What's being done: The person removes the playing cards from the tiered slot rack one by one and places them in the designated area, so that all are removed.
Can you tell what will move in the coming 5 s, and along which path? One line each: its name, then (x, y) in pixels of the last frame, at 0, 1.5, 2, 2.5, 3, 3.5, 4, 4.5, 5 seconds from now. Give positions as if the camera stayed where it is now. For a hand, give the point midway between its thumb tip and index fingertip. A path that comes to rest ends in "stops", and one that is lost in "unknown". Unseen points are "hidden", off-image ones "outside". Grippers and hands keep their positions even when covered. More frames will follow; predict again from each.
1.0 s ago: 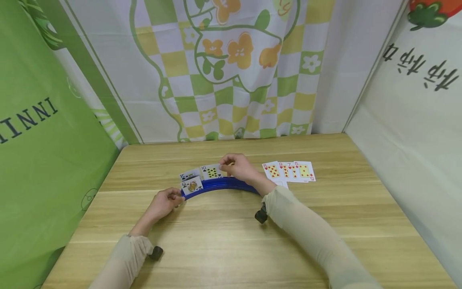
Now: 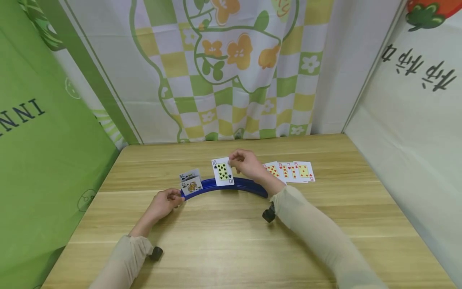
ten of spades playing card: (223, 172) (248, 172) (257, 173) (266, 174) (276, 176) (283, 178) (288, 184) (290, 188) (290, 191)
right hand: (231, 161) (258, 161) (268, 161) (277, 162) (287, 164) (294, 167) (298, 172) (300, 178) (299, 177)

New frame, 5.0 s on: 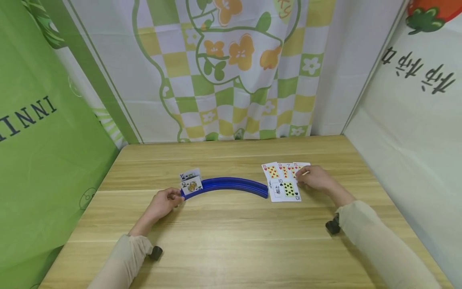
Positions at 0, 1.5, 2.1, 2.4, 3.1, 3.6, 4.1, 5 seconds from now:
right hand: (299, 177) (277, 173) (262, 172) (254, 173) (239, 174) (232, 175) (223, 177) (209, 177)

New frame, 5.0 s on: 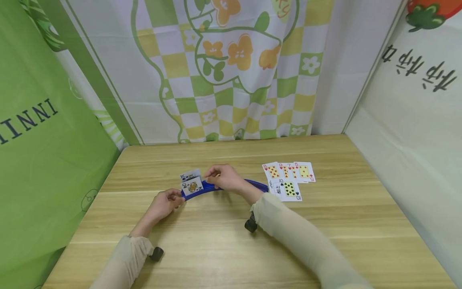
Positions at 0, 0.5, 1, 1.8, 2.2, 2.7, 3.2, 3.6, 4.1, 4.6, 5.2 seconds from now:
queen of clubs playing card: (193, 187) (193, 187) (193, 188) (196, 187) (201, 188) (210, 187) (222, 184) (231, 182) (241, 181) (252, 179) (264, 179)
right hand: (209, 178) (205, 178) (203, 182) (207, 179) (210, 179) (219, 176) (230, 173) (240, 171) (250, 170) (262, 168) (274, 168)

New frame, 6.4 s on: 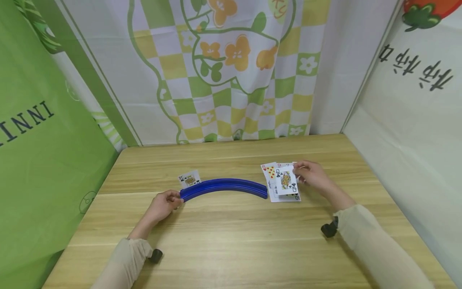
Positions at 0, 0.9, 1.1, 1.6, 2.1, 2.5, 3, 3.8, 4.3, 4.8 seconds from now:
queen of clubs playing card: (287, 181) (295, 186) stops
right hand: (296, 169) (304, 176) (305, 178) (303, 177) (297, 175) (290, 173) (279, 172) (257, 170) (246, 171) (235, 172)

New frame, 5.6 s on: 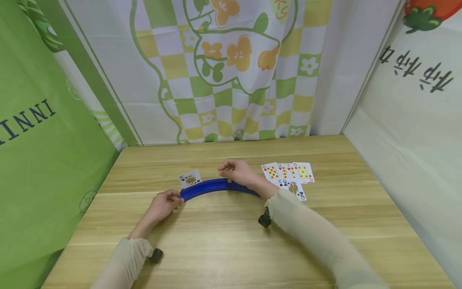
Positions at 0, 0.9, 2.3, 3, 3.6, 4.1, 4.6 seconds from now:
king of spades playing card: (191, 180) (191, 180) (200, 176) (217, 177) (233, 175) (244, 174) (257, 173)
right hand: (222, 172) (207, 171) (210, 166) (225, 165) (241, 163) (254, 163) (266, 161)

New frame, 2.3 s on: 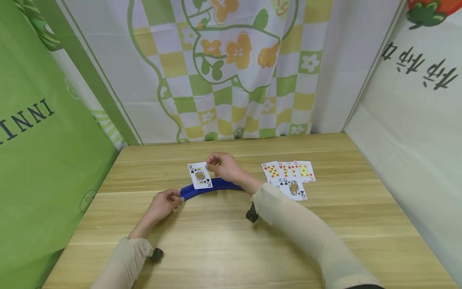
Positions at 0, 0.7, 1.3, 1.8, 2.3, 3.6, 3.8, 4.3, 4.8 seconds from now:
king of spades playing card: (200, 175) (217, 176) (233, 174) (245, 173) (257, 172) (292, 173) (298, 176) (305, 184) (309, 188)
right hand: (209, 166) (225, 165) (241, 163) (254, 162) (267, 160) (303, 162) (308, 165) (313, 172) (318, 178)

